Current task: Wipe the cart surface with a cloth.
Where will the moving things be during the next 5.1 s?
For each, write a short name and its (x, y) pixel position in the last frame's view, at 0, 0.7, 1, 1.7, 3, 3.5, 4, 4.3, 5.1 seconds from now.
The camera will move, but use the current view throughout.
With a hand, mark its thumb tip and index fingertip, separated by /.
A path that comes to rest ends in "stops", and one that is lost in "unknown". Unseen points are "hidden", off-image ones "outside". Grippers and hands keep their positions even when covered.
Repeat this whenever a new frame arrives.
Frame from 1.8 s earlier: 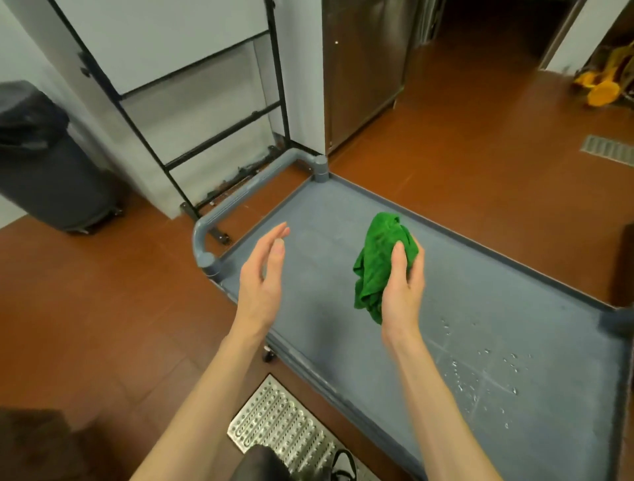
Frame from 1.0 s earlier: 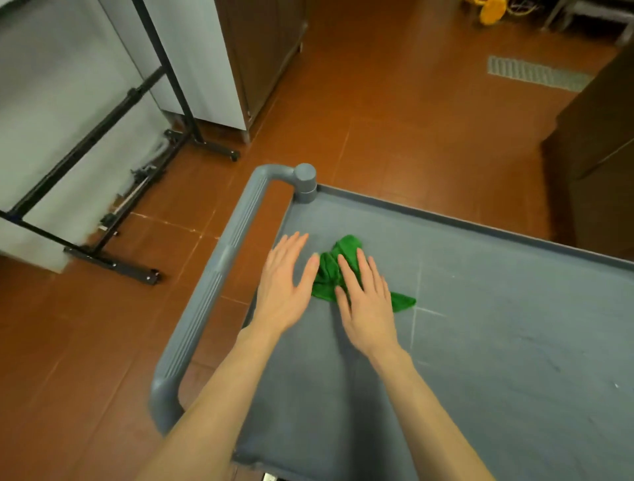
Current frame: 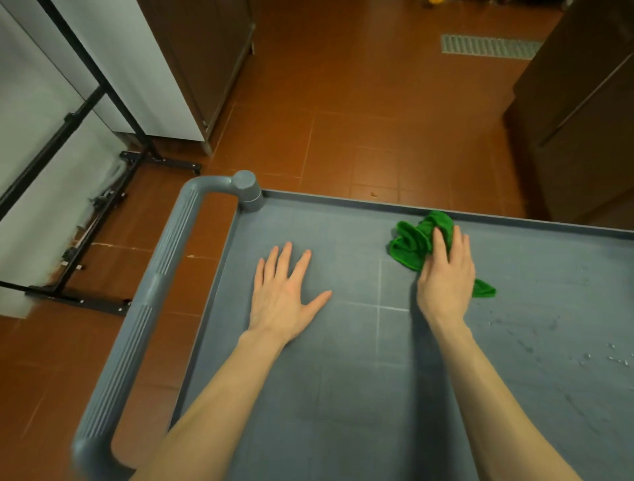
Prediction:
green cloth: (428, 246) (301, 227) (311, 223) (574, 256) (512, 227) outside outside (583, 287) outside
left hand: (329, 290)/(306, 249) (357, 289)/(327, 258) (356, 287)/(330, 256) (483, 279)/(449, 242) (524, 266)/(485, 233) (525, 266)/(487, 229) (528, 267)/(491, 230) (525, 278)/(501, 245) (545, 315)/(524, 282)
right hand: (434, 261)/(442, 237) (304, 233)/(291, 218) (328, 228)/(310, 214) (589, 275)/(585, 249) (522, 249)/(509, 223) outside outside (586, 304)/(580, 286) outside

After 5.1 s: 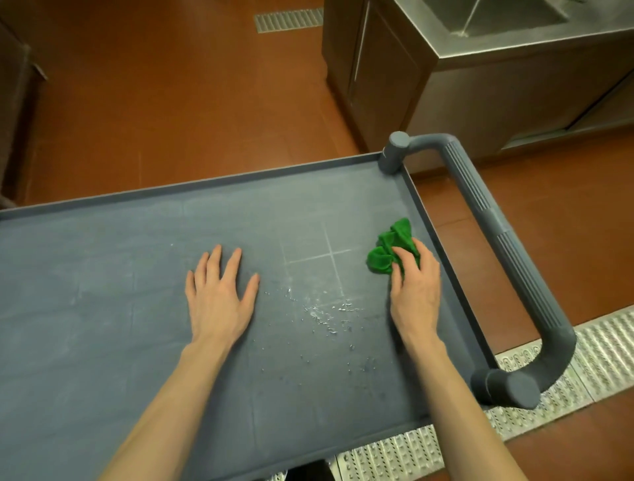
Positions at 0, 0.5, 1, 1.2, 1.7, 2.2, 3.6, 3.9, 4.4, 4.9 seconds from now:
green cloth: (395, 249) (400, 272) (242, 282) (238, 281) (172, 254) (365, 304) outside (31, 314) (25, 395) (180, 372)
left hand: (253, 276)/(235, 251) (268, 288)/(243, 266) (228, 319)/(213, 287) (216, 337)/(195, 307) (207, 342)/(178, 311) (218, 347)/(179, 305) outside outside outside (114, 393)/(111, 362)
right hand: (397, 268)/(400, 253) (398, 291)/(401, 277) (242, 300)/(236, 281) (241, 298)/(234, 278) (187, 267)/(170, 253) (364, 325)/(363, 301) outside (46, 332)/(39, 305) (21, 429)/(24, 404) (187, 401)/(182, 370)

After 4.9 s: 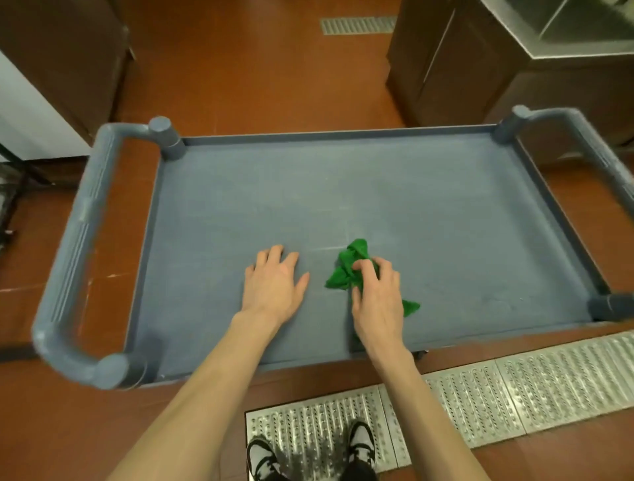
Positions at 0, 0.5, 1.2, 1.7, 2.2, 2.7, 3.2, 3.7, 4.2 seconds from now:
green cloth: (355, 268) (499, 269) (451, 277) (279, 303) (200, 327) (347, 280) (404, 258) (461, 255) (496, 238)
left hand: (308, 274)/(295, 256) (394, 283)/(371, 248) (401, 304)/(375, 282) (254, 314)/(248, 282) (177, 331)/(177, 290) (298, 285)/(298, 274) (366, 271)/(374, 266) (381, 251)/(367, 245) (409, 240)/(393, 224)
right hand: (359, 290)/(357, 266) (503, 288)/(506, 259) (455, 286)/(451, 265) (271, 314)/(269, 289) (188, 338)/(182, 310) (387, 288)/(382, 272) (385, 263)/(386, 249) (466, 268)/(472, 246) (508, 221)/(506, 212)

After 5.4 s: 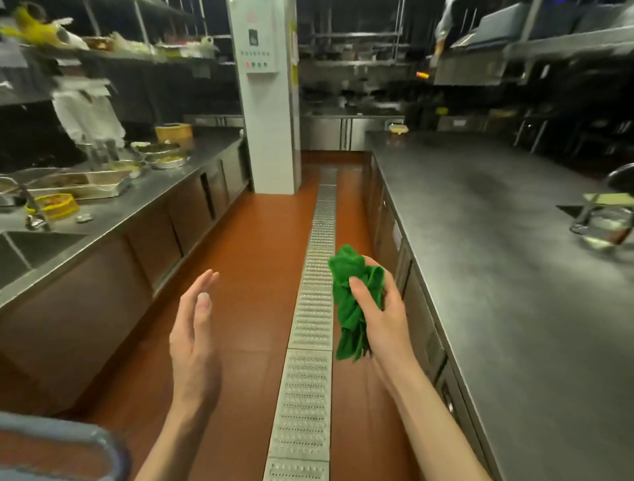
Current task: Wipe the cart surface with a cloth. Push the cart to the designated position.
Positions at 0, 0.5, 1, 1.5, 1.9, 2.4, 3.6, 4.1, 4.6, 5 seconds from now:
green cloth: (354, 300) (427, 217) (420, 172) (432, 150) (434, 152) (427, 180) (424, 170) hidden hidden hidden
left hand: (201, 294)/(213, 270) (327, 200)/(334, 191) (356, 165)/(362, 162) (395, 144)/(398, 145) (403, 145)/(406, 145) (411, 163)/(416, 166) (454, 163)/(462, 164) (462, 171)/(474, 180) (358, 187)/(356, 196) (251, 220)/(241, 227)
right hand: (350, 278)/(357, 260) (429, 217)/(440, 206) (432, 179)/(431, 172) (435, 155)/(444, 147) (436, 161)/(442, 154) (427, 192)/(435, 188) (477, 167)/(481, 167) (438, 174)/(450, 178) (285, 174)/(286, 180) (182, 196)/(178, 205)

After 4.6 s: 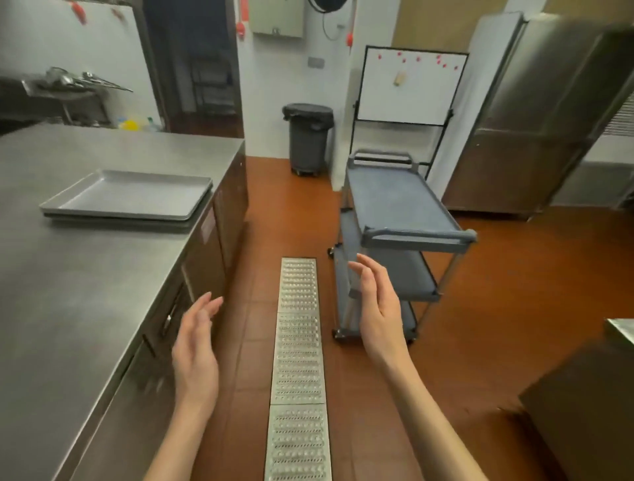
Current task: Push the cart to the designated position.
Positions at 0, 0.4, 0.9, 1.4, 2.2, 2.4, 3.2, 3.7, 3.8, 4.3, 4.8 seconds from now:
gray three-shelf utility cart: (396, 203) (396, 203) (396, 203) (396, 203) (400, 196) (396, 192) (369, 168) (355, 154) (351, 152) (333, 144) (313, 135)
left hand: (199, 310)/(215, 292) (379, 252)/(385, 247) (409, 200)/(407, 199) (422, 215)/(410, 222) (432, 223)/(408, 226) (426, 218)/(404, 221) (398, 179)/(380, 186) (386, 162)/(371, 168) (384, 158)/(371, 164) (366, 149)/(356, 154) (345, 137)/(336, 142)
right hand: (366, 270)/(354, 256) (498, 253)/(483, 245) (470, 209)/(466, 207) (437, 217)/(437, 218) (436, 222)/(444, 224) (432, 215)/(437, 218) (402, 177)/(406, 181) (389, 160)/(392, 162) (386, 157)/(389, 160) (369, 147)/(371, 149) (347, 136)/(350, 138)

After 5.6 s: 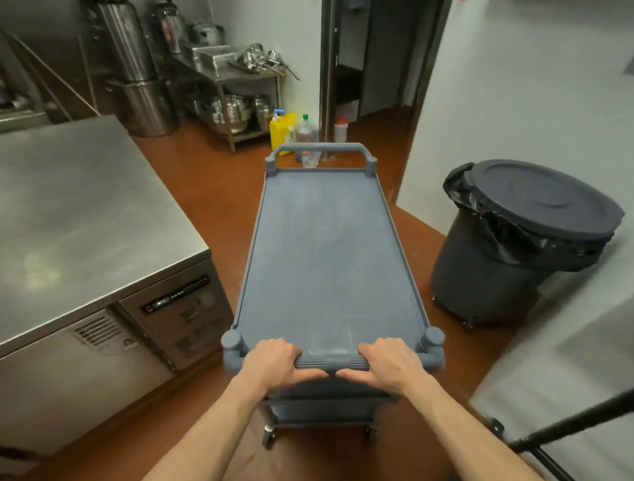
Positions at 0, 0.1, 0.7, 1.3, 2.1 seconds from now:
gray three-shelf utility cart: (325, 255) (326, 239) (296, 191) (264, 155) (242, 140)
left hand: (327, 374)/(292, 366) (333, 349)/(299, 345) (323, 261)/(293, 269) (295, 209)/(271, 221) (273, 185)/(250, 202)
right hand: (338, 371)/(369, 357) (343, 347)/(371, 334) (329, 259)/(349, 253) (301, 204)/(315, 200) (277, 183)/(285, 183)

